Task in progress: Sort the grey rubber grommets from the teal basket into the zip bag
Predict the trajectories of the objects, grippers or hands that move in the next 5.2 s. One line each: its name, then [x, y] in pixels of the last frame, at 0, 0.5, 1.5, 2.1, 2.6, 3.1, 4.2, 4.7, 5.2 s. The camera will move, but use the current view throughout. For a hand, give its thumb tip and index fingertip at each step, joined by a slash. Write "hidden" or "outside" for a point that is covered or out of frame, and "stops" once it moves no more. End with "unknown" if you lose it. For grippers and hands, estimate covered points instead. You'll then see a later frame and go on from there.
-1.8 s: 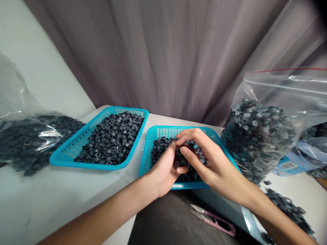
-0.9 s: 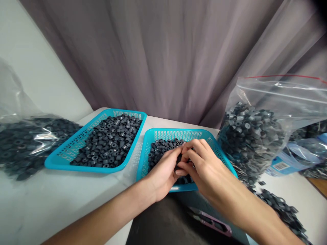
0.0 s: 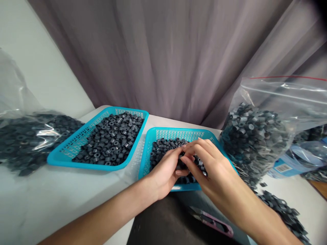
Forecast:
open clear zip bag of grommets: [260, 135] [260, 135] [260, 135] [260, 135] [260, 135] [260, 135] [273, 130] [268, 131] [268, 128]
handful of grey grommets: [181, 161] [181, 156] [187, 158] [184, 157] [181, 152] [180, 143] hidden hidden hidden
left hand: [191, 147]/[190, 154] [187, 143]/[193, 151] [194, 146]/[203, 149] [192, 148]/[195, 151] [188, 146]/[190, 148] [189, 137]/[189, 141] [314, 59]/[299, 69] [174, 169]/[171, 150] [225, 166]/[211, 146]
right hand: [187, 158]/[184, 162] [207, 147]/[210, 148] [201, 145]/[195, 147] [203, 141]/[201, 144] outside [193, 169]/[188, 174] outside outside outside

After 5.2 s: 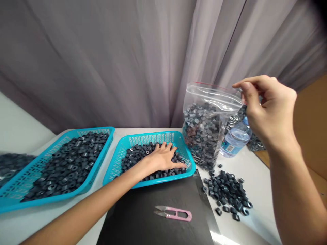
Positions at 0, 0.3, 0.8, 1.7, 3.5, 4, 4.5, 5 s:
handful of grey grommets: hidden hidden [162, 141] [152, 153] [154, 156] [156, 157] [151, 154] hidden
left hand: [186, 166]/[178, 149] [186, 162]/[181, 159] [166, 138]/[164, 140] [152, 142]/[162, 145] [157, 143]/[169, 146] [158, 146]/[169, 147] [157, 148]/[158, 150] [205, 88]/[208, 89]
right hand: [246, 86]/[234, 87] [244, 83]/[233, 86] [244, 86]/[232, 87] [233, 95]/[224, 94] unknown

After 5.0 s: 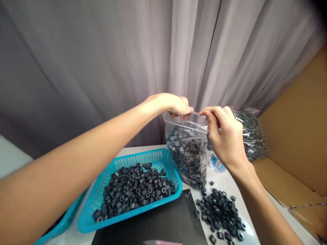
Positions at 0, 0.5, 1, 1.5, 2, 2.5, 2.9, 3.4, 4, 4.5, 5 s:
handful of grey grommets: hidden hidden hidden hidden [150, 166] [137, 179] [142, 179] [144, 179] [144, 182] stops
left hand: [189, 113]/[190, 115] [199, 110]/[195, 118] [175, 182]/[166, 171] [175, 189]/[175, 185] [158, 164]/[155, 168] [144, 168]/[142, 173] [150, 170]/[145, 176] [153, 170]/[147, 175] [152, 172]/[149, 176] [151, 172]/[151, 175] [149, 171]/[150, 172]
right hand: [209, 114]/[200, 118] [217, 110]/[208, 113] [217, 112]/[208, 113] [219, 111]/[210, 113] [224, 115]/[213, 109] [147, 173]/[150, 182] [158, 174]/[153, 180] outside/[153, 239] [151, 179]/[150, 171] [153, 176]/[155, 172] [149, 179]/[151, 177]

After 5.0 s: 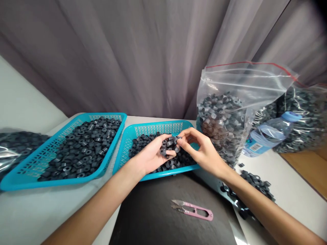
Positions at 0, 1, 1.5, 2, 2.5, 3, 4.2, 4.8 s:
handful of grey grommets: [170, 146] [170, 142] [171, 142] [171, 146] [171, 145] [167, 146] [159, 87] hidden
left hand: [173, 137]/[176, 137] [170, 132]/[181, 132] [169, 132]/[183, 129] [172, 136]/[183, 133] [175, 134]/[187, 135] [176, 134]/[186, 141] [173, 76]/[174, 83] [249, 66]/[249, 69]
right hand: [178, 142]/[179, 141] [186, 134]/[185, 135] [186, 139]/[186, 137] [182, 148]/[180, 142] [195, 128]/[185, 130] [191, 132]/[183, 133] [182, 137]/[178, 141] [181, 139]/[178, 141]

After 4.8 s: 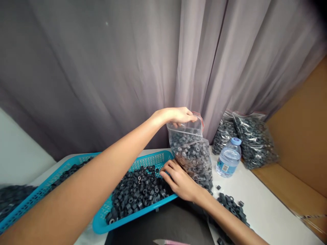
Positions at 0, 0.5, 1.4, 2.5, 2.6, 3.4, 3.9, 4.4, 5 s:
handful of grey grommets: hidden hidden hidden [145, 182] [146, 181] [148, 184] [149, 186] [147, 189] [150, 185]
right hand: [162, 174]/[161, 176] [164, 182]/[163, 173] [163, 192]/[160, 184] [164, 168]/[161, 172] [163, 168]/[161, 172] [163, 170]/[163, 175] [159, 172]/[165, 181] [155, 186]/[162, 182] [156, 185]/[163, 181]

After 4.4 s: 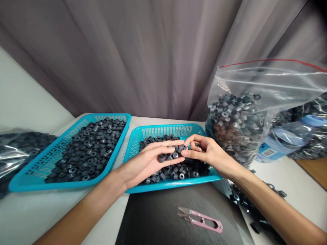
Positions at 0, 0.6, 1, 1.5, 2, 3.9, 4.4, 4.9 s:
handful of grey grommets: [171, 154] [175, 152] [174, 152] [174, 158] [175, 161] [169, 155] stops
single grey rubber grommet: hidden hidden hidden hidden [184, 152] hidden [187, 202] [187, 202]
left hand: [175, 146]/[186, 141] [181, 156]/[188, 141] [185, 156]/[190, 144] [187, 162]/[192, 150] [175, 143]/[189, 154] [177, 146]/[182, 150] [175, 146]/[182, 149] [177, 145]/[186, 147]
right hand: [182, 153]/[187, 150] [182, 152]/[187, 149] [183, 153]/[187, 146] [182, 154]/[182, 155] [186, 149]/[187, 151] [197, 207]/[198, 221] [186, 149]/[187, 163] [192, 129]/[186, 136]

